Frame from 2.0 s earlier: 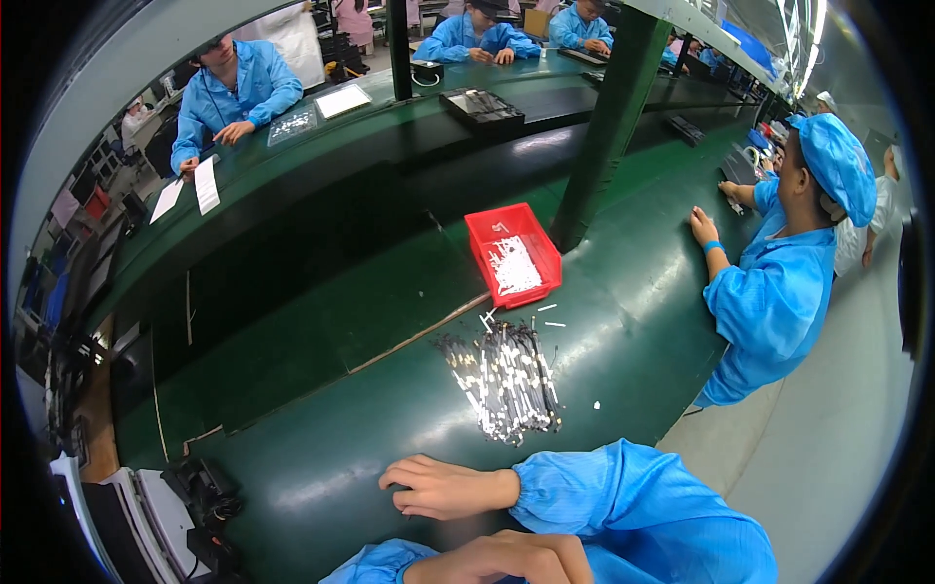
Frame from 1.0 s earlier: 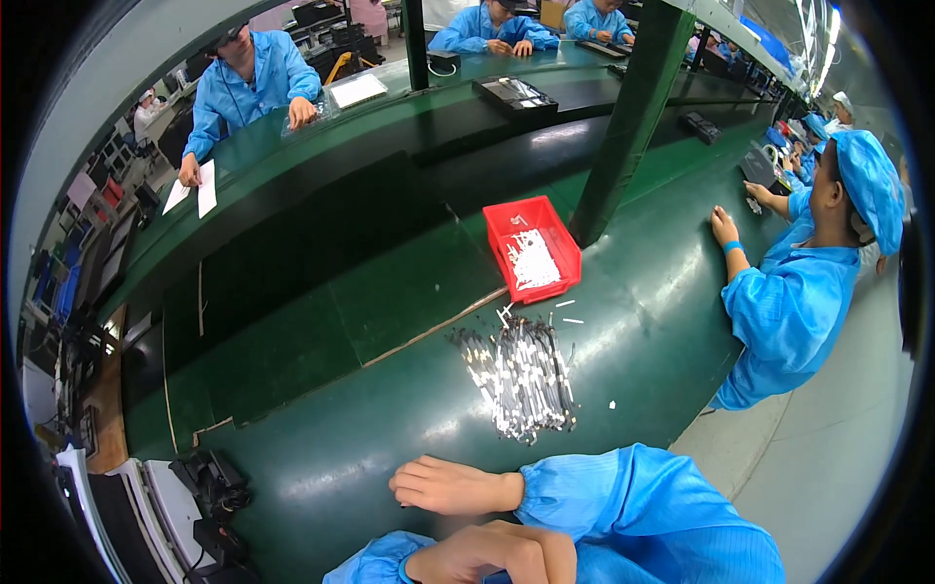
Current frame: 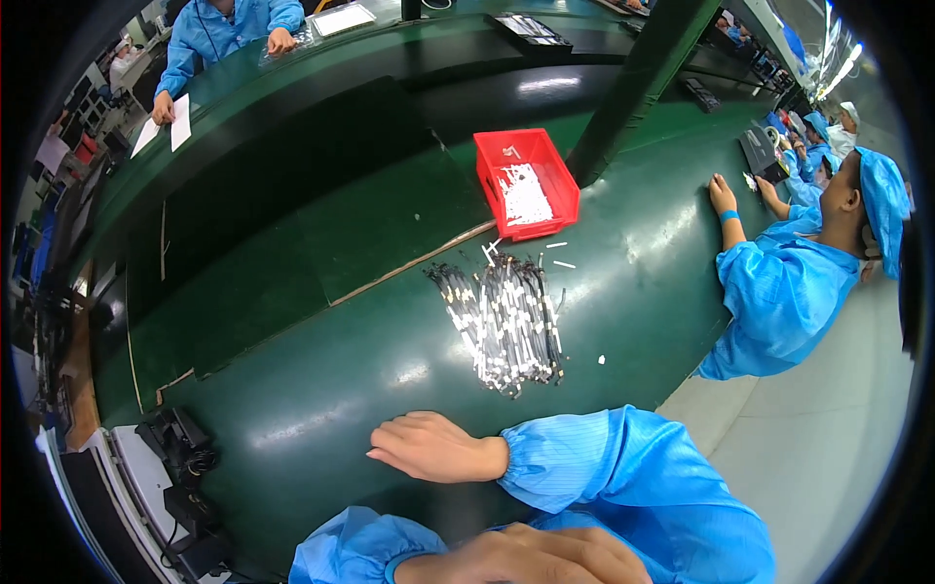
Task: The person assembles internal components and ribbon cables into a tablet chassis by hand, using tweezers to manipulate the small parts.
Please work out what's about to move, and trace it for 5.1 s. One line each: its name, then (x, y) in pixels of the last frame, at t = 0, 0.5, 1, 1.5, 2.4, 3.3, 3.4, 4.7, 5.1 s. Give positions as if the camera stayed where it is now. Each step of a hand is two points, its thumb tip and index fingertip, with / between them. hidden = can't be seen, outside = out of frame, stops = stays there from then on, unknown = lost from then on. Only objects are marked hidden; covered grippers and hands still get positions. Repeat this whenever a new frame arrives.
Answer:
right hand: (374, 456)/(388, 448) (376, 455)/(390, 447) (377, 464)/(389, 452) (376, 463)/(387, 452) (351, 494)/(363, 484) stops

